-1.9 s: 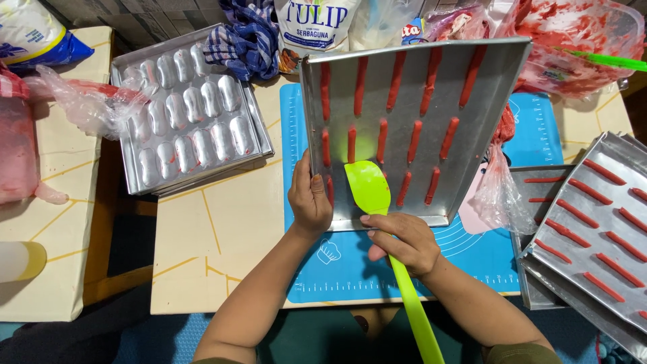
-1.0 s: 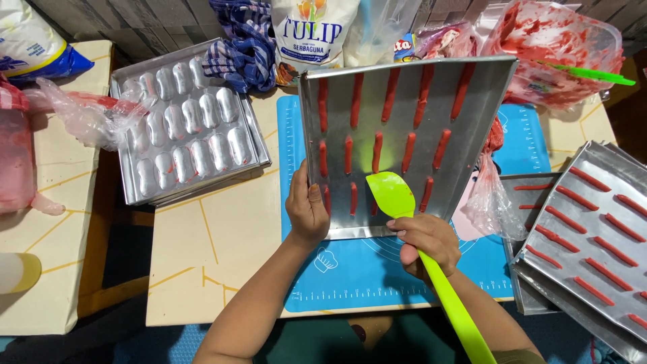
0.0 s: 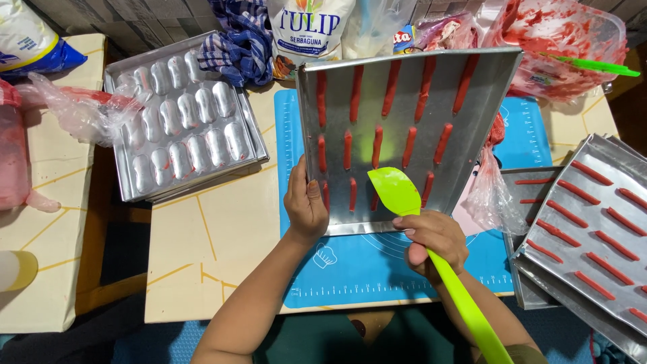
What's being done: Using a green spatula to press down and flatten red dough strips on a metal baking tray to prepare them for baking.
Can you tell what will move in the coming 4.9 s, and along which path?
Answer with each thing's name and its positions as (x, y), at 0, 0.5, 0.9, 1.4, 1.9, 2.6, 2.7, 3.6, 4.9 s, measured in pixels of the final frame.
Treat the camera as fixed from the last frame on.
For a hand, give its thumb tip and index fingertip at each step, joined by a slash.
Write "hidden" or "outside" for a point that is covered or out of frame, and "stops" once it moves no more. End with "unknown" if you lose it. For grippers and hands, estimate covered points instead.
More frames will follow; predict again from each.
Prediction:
metal baking tray with red dough strips: (388, 139) (389, 140) (389, 140) (390, 142) (383, 144) (365, 139) stops
large lime green spatula: (445, 270) (445, 271) (445, 271) (459, 267) (573, 180) (501, 122) (501, 122) (531, 129) (584, 134)
left hand: (307, 184)/(308, 155) (308, 186)/(309, 158) (308, 183)/(309, 153) (306, 184)/(309, 155) (309, 179)/(305, 152) (297, 176)/(295, 149) stops
right hand: (408, 263)/(410, 238) (406, 261)/(408, 236) (407, 259)/(410, 234) (433, 268)/(432, 238) (571, 163)/(564, 155) (496, 103)/(492, 100) (496, 103)/(490, 102) (538, 111)/(537, 97) (603, 131)/(573, 112)

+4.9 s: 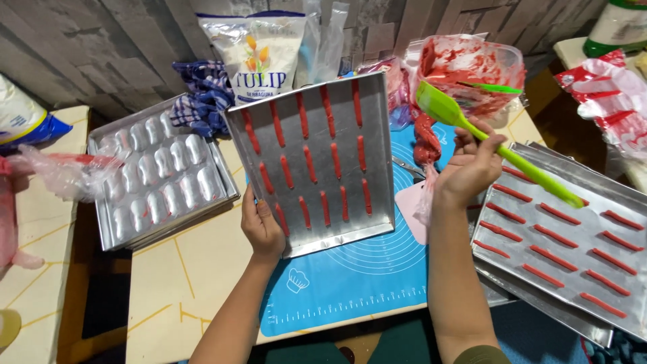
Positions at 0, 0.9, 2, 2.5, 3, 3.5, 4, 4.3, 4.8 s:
large lime green spatula: (490, 142) (456, 215) (406, 232) (406, 232) (405, 230) (422, 225) (347, 277) (327, 282) (322, 283)
right hand: (501, 137)/(479, 125) (447, 217)/(426, 199) (383, 234)/(379, 217) (385, 237)/(382, 217) (384, 235)/(381, 215) (412, 226)/(407, 205) (324, 277)/(321, 261) (302, 274)/(299, 262) (297, 274)/(293, 264)

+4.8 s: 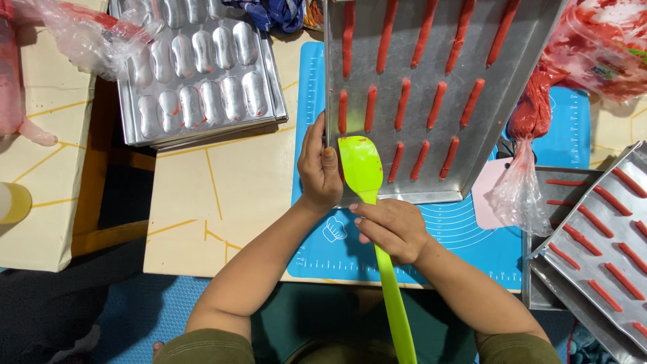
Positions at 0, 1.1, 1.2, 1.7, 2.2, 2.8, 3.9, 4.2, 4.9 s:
large lime green spatula: (383, 255) (389, 258) (387, 255) (444, 255) (398, 256) (406, 256) (401, 257) (396, 256) (402, 254)
left hand: (324, 153)/(324, 112) (327, 166)/(323, 112) (327, 166)/(324, 112) (325, 164)/(324, 111) (327, 166)/(325, 114) (326, 166)/(322, 113) (325, 163)/(323, 113) stops
right hand: (354, 236)/(353, 224) (361, 247)/(359, 230) (359, 242)/(357, 227) (410, 241)/(412, 220) (364, 241)/(366, 222) (375, 246)/(375, 224) (370, 249)/(372, 227) (364, 247)/(366, 226) (371, 246)/(369, 222)

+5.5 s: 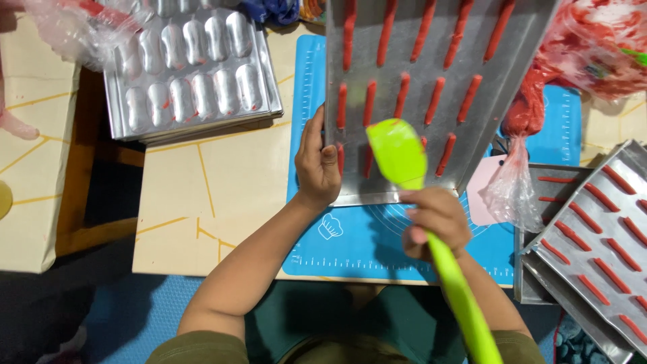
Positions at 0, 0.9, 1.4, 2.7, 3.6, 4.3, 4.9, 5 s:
metal baking tray with red dough strips: (412, 94) (404, 95) (407, 95) (406, 99) (405, 98) (398, 97) stops
large lime green spatula: (439, 248) (633, 145) (601, 122) (551, 120) (643, 167) (494, 260) (384, 284) (384, 283)
left hand: (327, 152)/(322, 105) (327, 144)/(323, 104) (329, 140)/(328, 99) (326, 142)/(326, 104) (329, 135)/(319, 105) (320, 127)/(327, 113) stops
right hand: (409, 243)/(410, 218) (644, 124)/outside (610, 102)/(621, 90) (548, 101)/(539, 96) outside/(635, 126) (471, 260)/(463, 239) (364, 291)/(358, 263) (364, 291)/(358, 263)

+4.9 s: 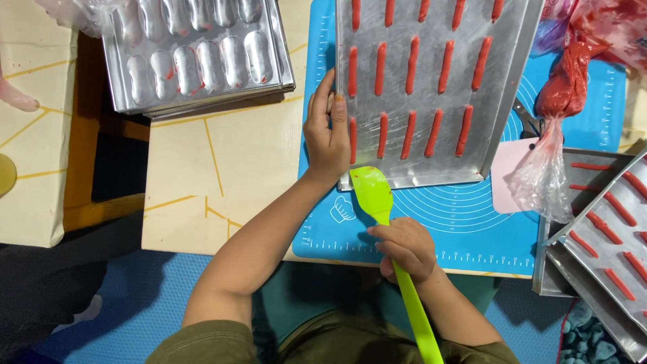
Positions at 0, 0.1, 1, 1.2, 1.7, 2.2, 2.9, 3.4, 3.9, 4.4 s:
metal baking tray with red dough strips: (423, 66) (423, 66) (431, 69) (431, 69) (433, 69) (434, 67) (440, 63) (420, 66) (419, 90) (423, 94)
large lime green spatula: (400, 269) (400, 267) (401, 266) (400, 267) (406, 270) (413, 269) (444, 256) (590, 204) (542, 215) (504, 222)
left hand: (334, 102)/(330, 72) (335, 102)/(332, 71) (344, 110)/(335, 78) (344, 110)/(336, 78) (345, 110)/(337, 78) (346, 110)/(337, 78) (344, 107)/(339, 71) (317, 93)/(329, 75) (320, 91)/(334, 89) (330, 99)/(337, 101)
right hand: (378, 275)/(373, 245) (378, 275)/(373, 245) (379, 264)/(379, 244) (377, 263)/(377, 244) (381, 265)/(383, 247) (395, 280)/(393, 252) (423, 252)/(422, 237) (567, 181)/(570, 143) (507, 218)/(525, 173) (469, 219)/(486, 188)

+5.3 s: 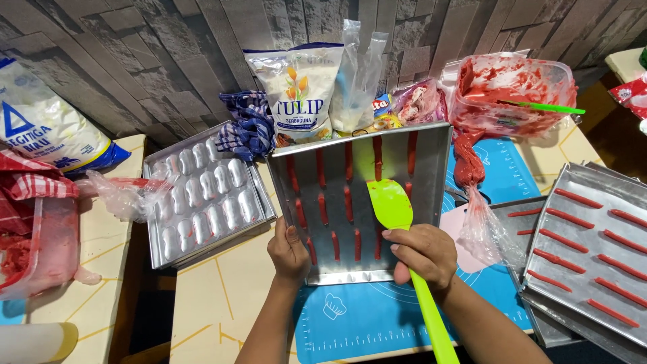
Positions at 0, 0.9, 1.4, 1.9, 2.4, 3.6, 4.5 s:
large lime green spatula: (417, 275) (421, 285) (427, 285) (430, 287) (496, 283) (450, 166) (505, 176)
right hand: (391, 284)/(394, 255) (393, 288)/(399, 263) (397, 285)/(405, 260) (404, 294)/(409, 266) (487, 295)/(484, 256) (441, 152)/(440, 143) (503, 155)/(494, 143)

